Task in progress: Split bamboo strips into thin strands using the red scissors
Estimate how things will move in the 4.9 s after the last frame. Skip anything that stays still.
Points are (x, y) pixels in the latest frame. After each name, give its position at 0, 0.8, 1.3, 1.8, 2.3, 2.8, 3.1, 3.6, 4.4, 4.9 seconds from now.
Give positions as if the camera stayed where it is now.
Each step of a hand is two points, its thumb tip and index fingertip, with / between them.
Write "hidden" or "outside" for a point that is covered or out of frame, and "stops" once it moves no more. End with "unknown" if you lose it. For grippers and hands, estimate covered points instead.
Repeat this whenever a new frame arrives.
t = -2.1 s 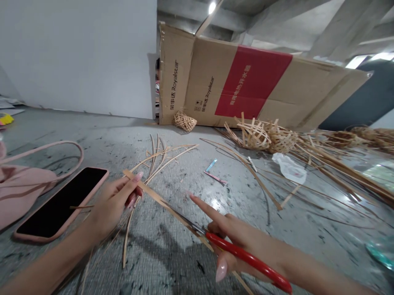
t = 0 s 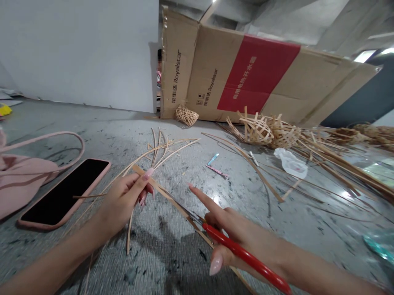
red and yellow scissors: (215, 234) (221, 235) (217, 230) (215, 233) (214, 233) (211, 225) (209, 222) (206, 225) (208, 229) (216, 237)
partly split bamboo strip: (176, 205) (177, 206) (177, 207) (177, 207) (178, 210) (181, 209) (181, 209) (179, 212) (180, 215) (186, 225)
left hand: (155, 173)/(152, 194) (152, 167)/(145, 189) (153, 170)/(147, 193) (154, 169)/(148, 192) (152, 169)/(147, 192) (156, 172)/(150, 197) (156, 172)/(150, 197) (152, 170)/(148, 195) (152, 170)/(150, 195) (165, 199)/(164, 196)
right hand: (197, 260)/(190, 188) (205, 255)/(194, 195) (202, 267)/(187, 189) (197, 252)/(189, 190) (195, 249)/(187, 192) (215, 248)/(187, 185) (194, 247)/(185, 182) (183, 246)/(182, 186) (188, 246)/(185, 188) (235, 266)/(191, 193)

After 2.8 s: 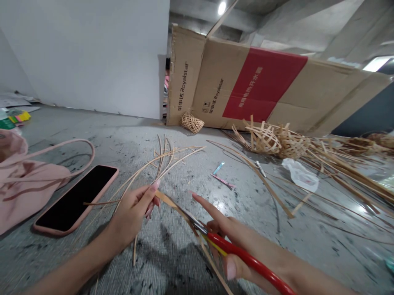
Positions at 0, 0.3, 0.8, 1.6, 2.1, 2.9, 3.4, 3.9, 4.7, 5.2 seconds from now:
red and yellow scissors: (219, 242) (216, 237) (212, 240) (214, 244) (224, 255) (217, 254) (219, 255) (220, 263) (212, 260) (211, 260)
partly split bamboo strip: (188, 222) (187, 222) (185, 225) (186, 227) (193, 240) (190, 243) (192, 245) (191, 250) stops
left hand: (163, 183)/(156, 207) (163, 183)/(157, 207) (159, 181)/(155, 205) (160, 180)/(156, 205) (172, 211)/(171, 208) (176, 210)/(175, 210) (174, 214)/(176, 212) (174, 226)/(175, 221) (176, 229)/(176, 222) (174, 230)/(176, 220)
right hand: (224, 269)/(193, 196) (202, 265)/(191, 193) (189, 262)/(188, 196) (194, 262)/(190, 198) (245, 290)/(197, 205) (233, 291)/(193, 201) (239, 290)/(191, 207) outside/(189, 211) outside/(189, 201) outside/(189, 204)

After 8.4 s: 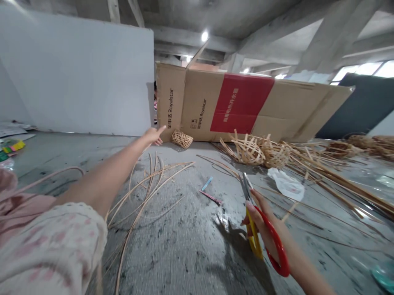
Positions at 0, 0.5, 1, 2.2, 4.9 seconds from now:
red and yellow scissors: (257, 220) (253, 225) (250, 226) (251, 235) (256, 202)
bunch of thin bamboo strands: (143, 199) (139, 198) (135, 197) (132, 169) hidden
long flat bamboo strip: (237, 175) (237, 175) (237, 175) (237, 175) (240, 187)
right hand: (245, 199)/(248, 189) (239, 205)/(241, 193) (236, 208)/(238, 192) (235, 219)/(234, 200) (254, 199)/(255, 192)

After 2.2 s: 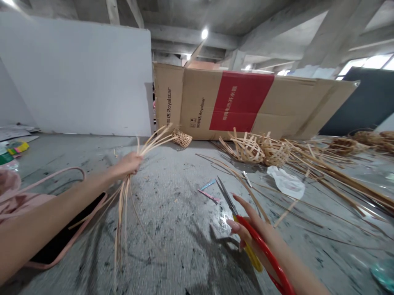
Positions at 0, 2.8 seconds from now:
red and yellow scissors: (246, 231) (255, 199)
right hand: (230, 216)/(231, 197) (253, 197)/(254, 190)

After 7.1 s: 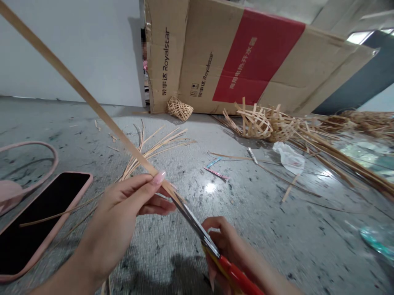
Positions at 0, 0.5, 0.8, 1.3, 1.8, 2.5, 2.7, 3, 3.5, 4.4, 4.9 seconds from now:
red and yellow scissors: (219, 259) (219, 258) (215, 257) (213, 255) (212, 255) (214, 255) (212, 257) (215, 264) stops
long flat bamboo strip: (108, 120) (104, 114) (106, 114) (106, 118) (105, 118) (102, 112) (89, 122) (88, 124) (88, 126) (78, 123) (79, 113)
left hand: (167, 174)/(175, 192) (168, 176)/(176, 194) (168, 177)/(178, 195) (168, 176)/(177, 193) (168, 176)/(176, 188) (166, 171)/(175, 185) (139, 148)/(148, 157) (139, 151)/(145, 164) (137, 154)/(140, 157) (133, 153)/(140, 164) (139, 157)/(147, 171)
right hand: (207, 255)/(197, 236) (212, 269)/(198, 236) outside/(198, 235) (204, 288)/(201, 243) (195, 288)/(205, 252) outside/(191, 241) outside/(200, 259) outside/(205, 271) outside/(203, 262) unknown

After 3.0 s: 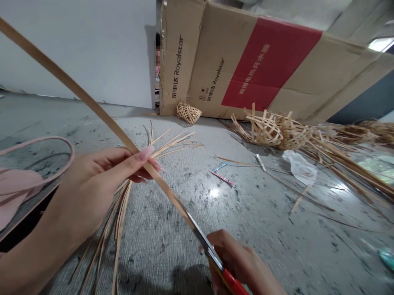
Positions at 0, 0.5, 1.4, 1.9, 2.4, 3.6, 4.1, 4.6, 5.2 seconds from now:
long flat bamboo strip: (111, 124) (111, 125) (104, 123) (105, 114) (109, 124) (112, 126) (111, 123) (112, 120) (112, 128)
left hand: (153, 150)/(158, 163) (151, 153)/(153, 157) (148, 152)/(153, 163) (154, 156)/(159, 170) (161, 164)/(168, 176) (171, 167)/(179, 181) (167, 169)/(174, 184) (159, 159)/(165, 170) (155, 155)/(132, 189)
right hand: outside/(210, 273) outside/(207, 263) unknown

